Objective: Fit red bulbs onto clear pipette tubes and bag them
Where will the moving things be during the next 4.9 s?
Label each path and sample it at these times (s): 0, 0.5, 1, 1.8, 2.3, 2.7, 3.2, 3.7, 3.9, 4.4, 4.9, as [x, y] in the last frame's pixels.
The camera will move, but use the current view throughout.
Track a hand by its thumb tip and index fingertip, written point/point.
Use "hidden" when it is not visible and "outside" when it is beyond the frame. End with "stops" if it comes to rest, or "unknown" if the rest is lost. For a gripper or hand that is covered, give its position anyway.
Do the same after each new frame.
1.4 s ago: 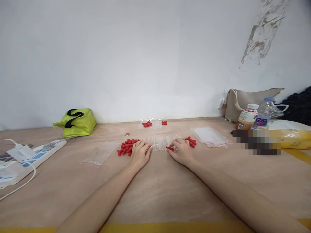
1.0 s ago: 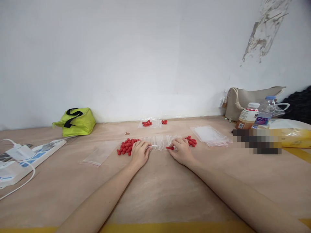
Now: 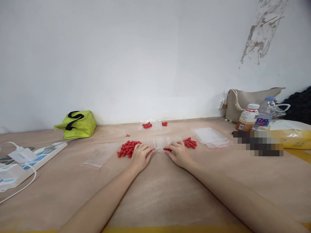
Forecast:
red rubber bulb: [167, 150] [166, 149] [166, 153] [166, 156] [165, 156] [169, 152] [169, 154] [169, 149] [170, 146] [195, 133] [190, 137]
clear pipette tube: [156, 150] [158, 150] [160, 153] [160, 155] [160, 155] [161, 153] [160, 155] [160, 152] [161, 150] [200, 142] [197, 144]
left hand: [154, 151]/[155, 150] [153, 153]/[158, 150] [153, 154]/[159, 153] [155, 157]/[159, 156] [157, 157]/[161, 156] [157, 156]/[159, 154] [156, 157]/[158, 158] [155, 155]/[157, 156] [158, 157]/[159, 154] [153, 153]/[155, 152] [153, 153]/[154, 154]
right hand: [166, 151]/[164, 150] [165, 151]/[162, 150] [165, 154]/[161, 154] [165, 157]/[161, 157] [164, 158]/[160, 157] [168, 154]/[165, 154] [166, 156]/[165, 157] [165, 154]/[165, 149] [166, 147]/[166, 145] [193, 134]/[194, 134] [191, 135]/[193, 138]

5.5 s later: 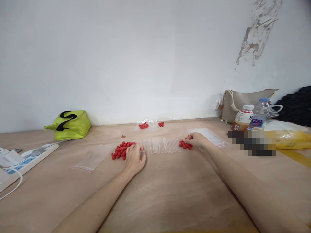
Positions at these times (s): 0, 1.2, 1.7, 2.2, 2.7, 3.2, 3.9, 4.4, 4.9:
red rubber bulb: hidden [168, 145] [168, 147] [169, 148] [169, 148] [168, 146] [164, 152] [164, 155] [164, 157]
clear pipette tube: hidden hidden hidden hidden hidden [152, 147] [155, 154] [156, 156] [157, 158]
left hand: [143, 153]/[143, 153] [151, 141]/[147, 143] [152, 141]/[147, 141] [154, 142]/[148, 143] [155, 142]/[149, 141] [151, 147]/[151, 148] [151, 155]/[154, 153] [151, 158]/[156, 156] [154, 159]/[158, 157]

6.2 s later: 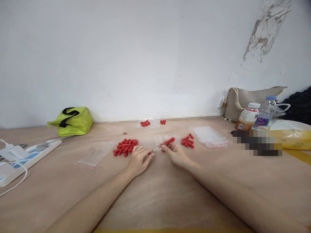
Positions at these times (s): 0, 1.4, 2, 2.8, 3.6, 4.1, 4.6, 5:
red rubber bulb: [170, 141] [193, 137] stops
clear pipette tube: [158, 148] [198, 144] stops
clear pipette tube: hidden hidden hidden hidden [157, 149] [158, 151] [159, 154] [159, 156]
left hand: [153, 155]/[154, 153] [153, 154]/[152, 156] [157, 138]/[152, 141] [156, 139]/[153, 137] [154, 152]/[155, 150] [156, 153]/[157, 153] [156, 155]/[158, 155] [157, 157]/[158, 158]
right hand: [162, 145]/[161, 145] [191, 141]/[192, 143] [166, 154]/[167, 155] [162, 158]/[161, 158] [166, 151]/[162, 149] [166, 152]/[163, 152] [165, 155]/[162, 155] [164, 158]/[161, 157]

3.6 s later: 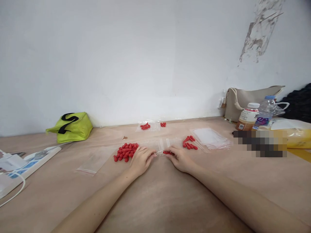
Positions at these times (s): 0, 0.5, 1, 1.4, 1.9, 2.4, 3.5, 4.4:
red rubber bulb: [167, 153] [167, 154] [167, 158] [167, 160] [167, 160] [169, 149] [196, 138] hidden
clear pipette tube: [158, 153] [159, 155] [160, 158] [160, 160] [159, 161] [160, 154] [202, 146] hidden
left hand: [155, 156]/[156, 154] [157, 157]/[158, 157] [157, 160]/[159, 159] [158, 161]/[160, 162] [159, 161]/[161, 163] [157, 159]/[158, 159] [159, 161]/[159, 163] [158, 160]/[158, 162]
right hand: [168, 155]/[164, 153] [168, 156]/[164, 156] [166, 159]/[163, 159] [165, 162]/[162, 161] [163, 162]/[161, 161] [165, 152]/[166, 148] [196, 139]/[198, 139] [190, 138]/[186, 137]

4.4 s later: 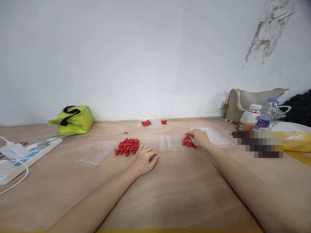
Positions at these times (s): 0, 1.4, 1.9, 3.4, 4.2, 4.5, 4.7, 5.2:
red rubber bulb: [187, 137] [173, 152] [172, 150] [168, 158] [168, 155] [170, 156] [171, 156] [173, 140]
clear pipette tube: hidden hidden [156, 140] [161, 159] [160, 156] [161, 156] [161, 157] [164, 148]
left hand: [159, 155]/[158, 157] [161, 138]/[157, 137] [157, 141]/[156, 143] [156, 160]/[160, 161] [158, 157]/[161, 156] [156, 157]/[158, 157] [157, 158]/[158, 158] [159, 158]/[160, 153]
right hand: [190, 136]/[186, 135] [175, 153]/[174, 153] [172, 152]/[170, 151] [167, 160]/[165, 161] [165, 158]/[165, 157] [168, 159]/[167, 157] [168, 159]/[167, 158] [172, 140]/[172, 134]

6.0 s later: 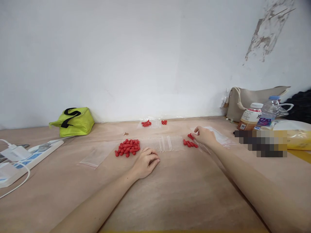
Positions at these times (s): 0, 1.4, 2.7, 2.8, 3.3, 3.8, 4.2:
red rubber bulb: hidden [164, 161] [170, 155] [170, 155] [169, 159] [170, 161] [170, 158]
clear pipette tube: hidden hidden [160, 155] [161, 155] [161, 160] [161, 162] [162, 159]
left hand: [159, 160]/[160, 161] [164, 139]/[159, 139] [158, 157]/[160, 157] [159, 158]/[160, 158] [159, 161]/[159, 165] [160, 162]/[161, 165] [162, 160]/[162, 162]
right hand: [193, 134]/[195, 133] [168, 163]/[167, 162] [171, 157]/[168, 156] [170, 158]/[167, 156] [169, 160]/[165, 161] [167, 164]/[167, 164] [167, 161]/[166, 161]

